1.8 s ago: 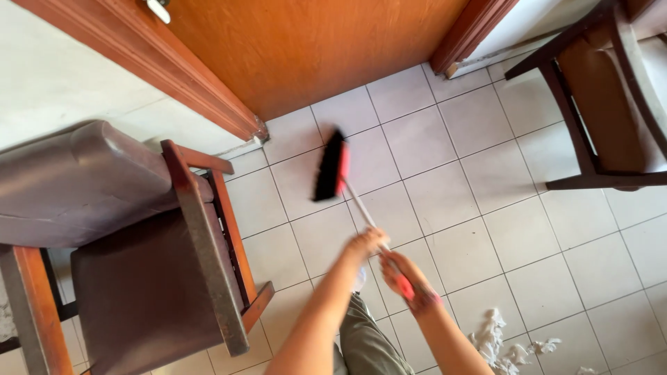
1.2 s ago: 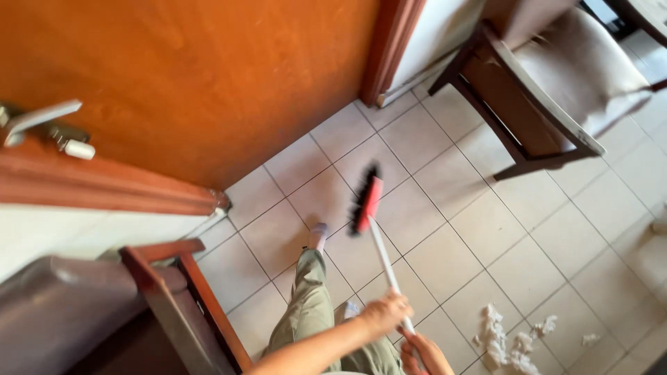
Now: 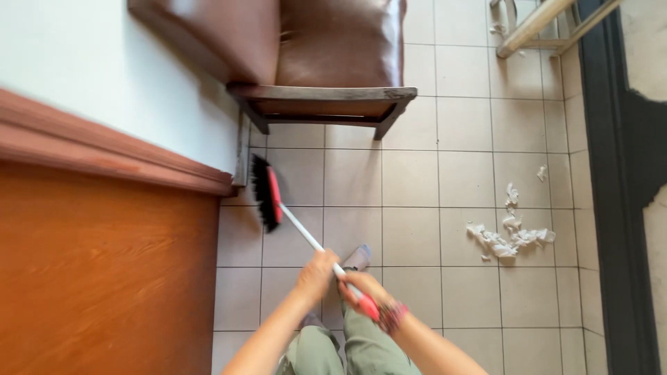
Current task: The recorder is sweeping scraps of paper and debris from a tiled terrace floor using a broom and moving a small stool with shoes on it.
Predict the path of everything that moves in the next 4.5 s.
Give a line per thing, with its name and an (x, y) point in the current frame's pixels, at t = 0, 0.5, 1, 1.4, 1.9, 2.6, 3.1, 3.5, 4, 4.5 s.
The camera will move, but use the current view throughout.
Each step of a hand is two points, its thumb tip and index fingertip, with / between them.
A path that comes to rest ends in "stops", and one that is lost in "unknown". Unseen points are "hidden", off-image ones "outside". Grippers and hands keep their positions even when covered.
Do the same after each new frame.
red and black broom with white handle: (298, 226) (393, 204) (397, 371) (365, 247) (445, 199) (449, 241) (483, 190) (482, 334) (501, 223) (521, 224)
pile of white paper scraps: (509, 234) (509, 234) (509, 234) (509, 234) (509, 234) (493, 195) (514, 142) stops
left hand: (329, 271)/(337, 261) (398, 246)/(400, 247) outside (335, 252)/(333, 255) (383, 243)/(389, 245) (406, 236)/(417, 247) (429, 212)/(435, 217) (437, 328)/(444, 336) (455, 217)/(471, 226) (489, 273)/(500, 274)
right hand: (342, 277)/(345, 286) (394, 265)/(393, 271) unknown

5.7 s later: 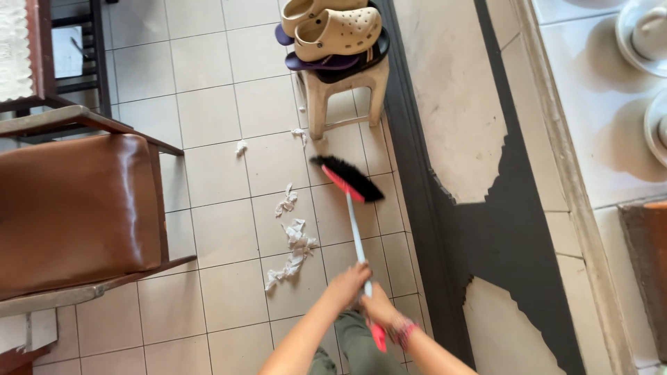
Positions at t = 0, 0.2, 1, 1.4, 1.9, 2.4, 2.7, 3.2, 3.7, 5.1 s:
red and black broom with white handle: (353, 222) (365, 229) (324, 148) (278, 261) (294, 142) (293, 147) (296, 130) (334, 199) (399, 222) (277, 147)
pile of white paper scraps: (294, 237) (294, 237) (259, 121) (248, 124) (247, 116) (214, 7) (239, 24) stops
left hand: (361, 282)/(369, 274) (389, 308)/(395, 299) (352, 211)/(358, 200) (326, 277)/(327, 269) (328, 164)/(330, 151) (347, 174)/(344, 157) (331, 171)/(330, 160) (393, 241)/(383, 215) (446, 283)/(441, 257) (313, 173)/(310, 160)
right hand: (364, 296)/(366, 293) (393, 330)/(394, 324) (364, 225)/(363, 230) (339, 278)/(349, 282) (333, 165)/(339, 170) (352, 168)/(351, 174) (326, 176)/(327, 177) (397, 227)/(400, 233) (454, 281)/(450, 281) (313, 168)/(316, 175)

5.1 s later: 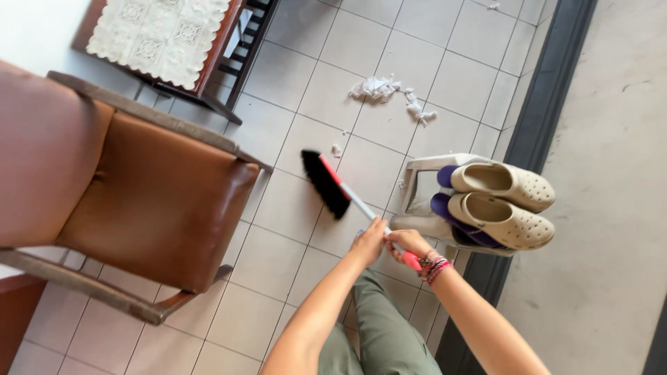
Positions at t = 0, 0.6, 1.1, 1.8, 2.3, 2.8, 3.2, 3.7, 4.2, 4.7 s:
red and black broom with white handle: (353, 198) (396, 222) (373, 193) (299, 161) (279, 125) (274, 121) (373, 62) (375, 22) outside (474, 104)
pile of white paper scraps: (386, 94) (386, 94) (386, 94) (378, 51) (372, 68) (372, 68) (383, 68) outside outside outside
left hand: (382, 239)/(384, 224) (416, 283)/(418, 269) (394, 260)/(396, 241) (321, 230)/(327, 211) (291, 175)/(299, 162) (294, 173)/(301, 157) (387, 103)/(392, 90) (373, 79)/(385, 66) (407, 58)/(424, 53) (418, 95)/(428, 106)
right hand: (387, 238)/(387, 245) (423, 290)/(417, 282) (397, 265)/(391, 259) (328, 231)/(322, 230) (296, 173)/(293, 178) (300, 173)/(294, 172) (388, 101)/(383, 106) (377, 80)/(372, 77) (412, 54)/(424, 51) (413, 93)/(419, 102)

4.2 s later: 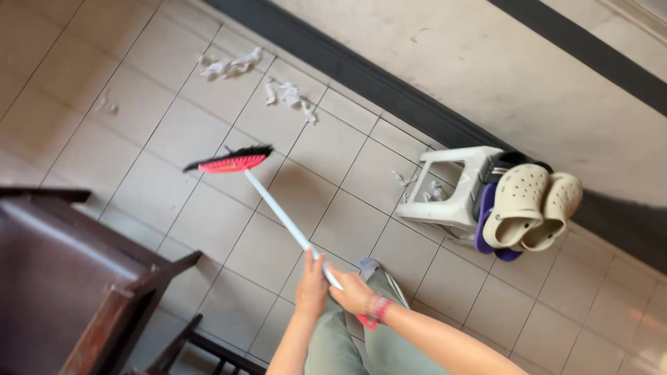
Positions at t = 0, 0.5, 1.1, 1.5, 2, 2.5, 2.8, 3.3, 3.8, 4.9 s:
red and black broom with white handle: (270, 201) (382, 204) (375, 199) (371, 181) (365, 107) (372, 95) (375, 82) (373, 91) (366, 96) (344, 89)
small plastic stool stacked with shoes: (490, 200) (490, 200) (490, 200) (490, 200) (490, 200) (490, 200) (490, 200) (490, 200) (490, 200) (463, 219)
left hand: (327, 278)/(325, 257) (367, 270)/(379, 259) (364, 280)/(379, 262) (352, 242)/(369, 228) (384, 139)/(395, 128) (384, 83)/(387, 75) (386, 70)/(387, 66) (387, 64)/(383, 60) (387, 110)/(362, 92) (441, 190)/(421, 185)
right hand: (334, 287)/(328, 264) (365, 278)/(368, 263) (365, 291)/(364, 273) (349, 240)/(348, 238) (432, 126)/(396, 120) (392, 57)/(386, 65) (397, 46)/(393, 55) (401, 124)/(404, 116) (553, 220)/(546, 213) (518, 221)/(506, 226)

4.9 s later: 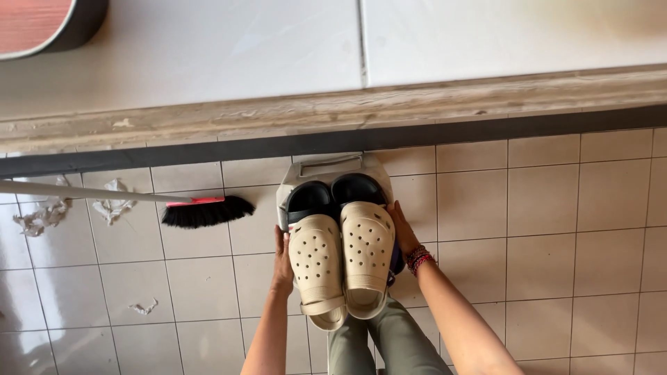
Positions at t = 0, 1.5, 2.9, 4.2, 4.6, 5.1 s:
red and black broom with white handle: (130, 196) (130, 196) (130, 196) (130, 196) (141, 207) (201, 252)
small plastic stool stacked with shoes: (337, 234) (386, 234) (441, 213) stops
left hand: (283, 233)/(277, 225) (350, 241)/(331, 225) (438, 298)/(421, 263) (144, 320)/(122, 291) (138, 300)/(114, 274) (236, 309)/(233, 273)
right hand: (390, 206)/(396, 202) (465, 218)/(437, 219) (453, 269)/(463, 233) (133, 170)/(147, 158) (144, 142)/(134, 161) (245, 316)/(252, 315)

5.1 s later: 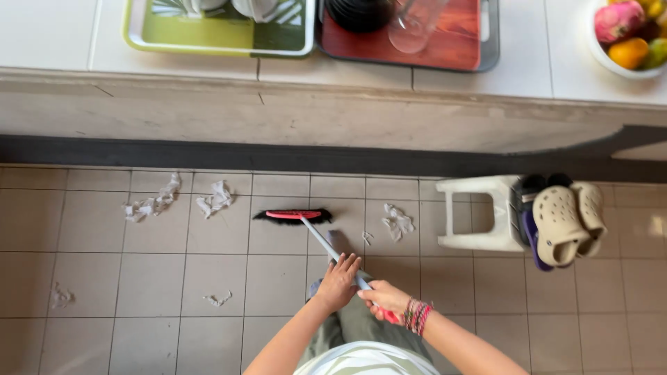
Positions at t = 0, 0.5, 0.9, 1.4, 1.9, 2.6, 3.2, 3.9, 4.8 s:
red and black broom with white handle: (321, 240) (429, 245) (460, 240) (366, 239) (407, 246) (271, 247) (321, 189) (217, 193) (242, 255)
pile of white paper scraps: (178, 201) (178, 201) (178, 201) (178, 201) (178, 201) (208, 212) (209, 209) (118, 262) (146, 292)
left hand: (354, 288)/(357, 256) (445, 321)/(453, 310) (448, 280)/(462, 276) (395, 288)/(397, 274) (432, 286)/(434, 275) (322, 263)/(318, 256) (356, 168)/(355, 161) (272, 170)/(265, 169) (297, 210)/(283, 209)
right hand: (363, 294)/(366, 296) (456, 352)/(450, 341) (455, 292)/(456, 295) (413, 286)/(409, 292) (428, 284)/(429, 289) (320, 266)/(314, 273) (345, 165)/(348, 165) (272, 161)/(270, 168) (302, 204)/(309, 205)

